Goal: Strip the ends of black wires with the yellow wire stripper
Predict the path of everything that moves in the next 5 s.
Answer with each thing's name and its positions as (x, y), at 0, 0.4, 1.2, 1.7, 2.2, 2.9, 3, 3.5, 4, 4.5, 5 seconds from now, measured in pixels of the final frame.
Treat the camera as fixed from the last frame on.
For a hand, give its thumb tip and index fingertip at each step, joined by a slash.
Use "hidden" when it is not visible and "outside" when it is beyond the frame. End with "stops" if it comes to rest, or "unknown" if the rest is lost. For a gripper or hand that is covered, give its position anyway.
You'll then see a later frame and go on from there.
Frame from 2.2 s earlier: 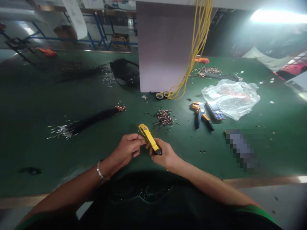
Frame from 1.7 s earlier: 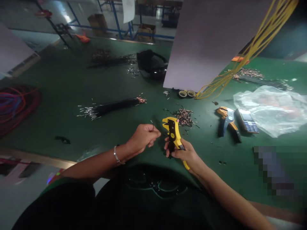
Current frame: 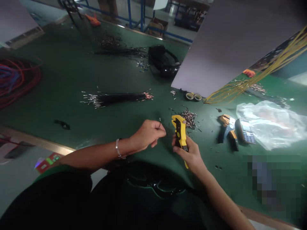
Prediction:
yellow wire stripper: (181, 135) (166, 145) (172, 147) stops
single black wire: (159, 127) (155, 122) (165, 131) (167, 132) (169, 136) (169, 136) (169, 136) (168, 137) (166, 136) (160, 130) (160, 129)
left hand: (165, 134)/(164, 135) (163, 128)/(161, 132) (164, 135)/(162, 142) (165, 136)/(161, 143) (168, 140)/(162, 147) (166, 140)/(160, 147) (166, 139)/(160, 147) (167, 139)/(160, 147) (165, 139)/(161, 146) (167, 137)/(164, 138) (166, 137)/(165, 139)
right hand: (174, 147)/(174, 140) (168, 148)/(171, 142) (173, 138)/(165, 137) (174, 138)/(167, 140) (175, 139)/(173, 145) (176, 138)/(173, 144) (176, 138)/(173, 144) (176, 138)/(173, 143) (176, 137)/(173, 141) (175, 136)/(172, 135) (175, 135)/(173, 135)

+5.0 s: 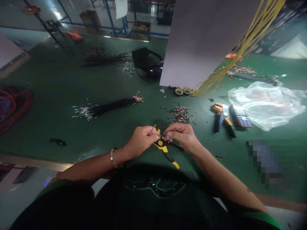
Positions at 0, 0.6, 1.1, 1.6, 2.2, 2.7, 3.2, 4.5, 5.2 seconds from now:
single black wire: (151, 131) (163, 133) (166, 132) (162, 136) (160, 137) (161, 138) stops
left hand: (158, 137)/(157, 140) (157, 135)/(164, 134) (141, 114)/(147, 107) (162, 138)/(162, 145) (159, 138)/(158, 144) (161, 140)/(157, 148) stops
right hand: (167, 134)/(165, 134) (170, 135)/(170, 133) (172, 134)/(171, 132) (167, 139)/(164, 139) (163, 139)/(162, 139) (167, 137)/(165, 140) (167, 136)/(167, 141) (169, 134)/(168, 140) (169, 133)/(169, 138)

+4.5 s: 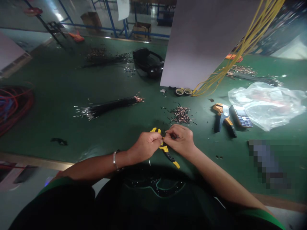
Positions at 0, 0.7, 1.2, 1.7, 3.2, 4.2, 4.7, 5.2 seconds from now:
yellow wire stripper: (164, 146) (164, 146) (164, 146) (164, 146) (178, 128) (164, 132) (165, 134) (164, 135)
single black wire: (162, 139) (162, 138) (157, 145) (152, 132) (150, 131) (152, 135) (152, 138) (151, 138)
left hand: (160, 140)/(159, 148) (160, 140)/(160, 147) (161, 141)/(161, 148) (156, 132)/(157, 137) (157, 128)/(160, 132) (160, 137)/(162, 142) (161, 138)/(162, 145) (161, 140)/(164, 147)
right hand: (169, 134)/(168, 139) (170, 133)/(169, 138) (178, 126)/(176, 130) (173, 124)/(170, 125) (187, 144)/(171, 130) (171, 146)/(164, 131) (169, 145)/(166, 133) (169, 145)/(167, 133)

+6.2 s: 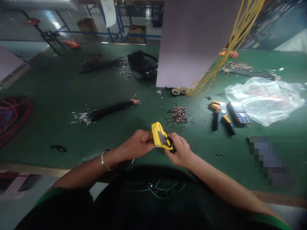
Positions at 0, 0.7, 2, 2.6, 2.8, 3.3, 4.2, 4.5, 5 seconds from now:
yellow wire stripper: (163, 138) (167, 130) (164, 131) (168, 127) (167, 128) (167, 130) (176, 126) (176, 125) (177, 124)
single black wire: (148, 141) (154, 134) (153, 123) (145, 126) (141, 114) (136, 111) (141, 115) (142, 117) (152, 128)
left hand: (159, 145)/(157, 151) (161, 134)/(164, 139) (157, 124)/(160, 128) (154, 125)/(154, 129) (148, 117)/(149, 121) (141, 112)/(143, 114) (142, 113)/(144, 112) (143, 114)/(144, 113) (154, 127)/(156, 129)
right hand: (167, 148)/(164, 136) (166, 141)/(166, 138) (162, 142)/(163, 138) (165, 139)/(166, 135) (165, 139)/(166, 135) (167, 144)/(163, 135) (174, 140)/(169, 129) stops

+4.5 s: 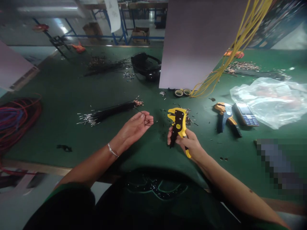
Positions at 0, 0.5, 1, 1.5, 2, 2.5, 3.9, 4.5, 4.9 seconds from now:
yellow wire stripper: (179, 127) (181, 126) (182, 126) (184, 125) (175, 133) (173, 133) (168, 139) (167, 137) (168, 135)
single black wire: (145, 119) (155, 130) (153, 128) (146, 127) (149, 127) (153, 131) (151, 134) stops
left hand: (146, 116)/(147, 115) (157, 129)/(159, 131) (161, 138)/(162, 135) (157, 137)/(156, 138) (159, 136)/(160, 137) (161, 139)/(167, 136) (164, 143)/(164, 148) (160, 142)/(160, 149) (158, 141)/(160, 147)
right hand: (177, 142)/(173, 131) (178, 142)/(173, 129) (180, 145)/(173, 131) (180, 143)/(174, 130) (173, 150)/(168, 137) (173, 147)/(169, 139) (173, 146)/(170, 136) stops

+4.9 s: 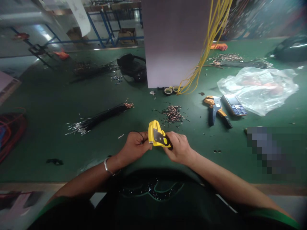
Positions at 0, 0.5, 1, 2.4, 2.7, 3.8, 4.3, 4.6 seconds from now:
yellow wire stripper: (159, 136) (164, 127) (171, 123) (168, 137) (168, 139) (164, 138) (162, 140) (160, 142)
single black wire: (141, 135) (142, 127) (135, 122) (133, 117) (133, 117) (133, 117) (131, 114) (132, 114)
left hand: (149, 144)/(152, 149) (153, 132)/(155, 132) (146, 125)/(148, 125) (144, 129)/(147, 123) (144, 129)/(147, 124) (137, 116)/(140, 116) (135, 115)/(139, 115) (137, 116)/(141, 116)
right hand: (166, 144)/(162, 138) (167, 137)/(166, 131) (169, 138)/(167, 131) (171, 155)/(162, 146) (169, 156)/(162, 148) (162, 153)/(164, 150) (159, 156)/(162, 151) (158, 158)/(160, 153)

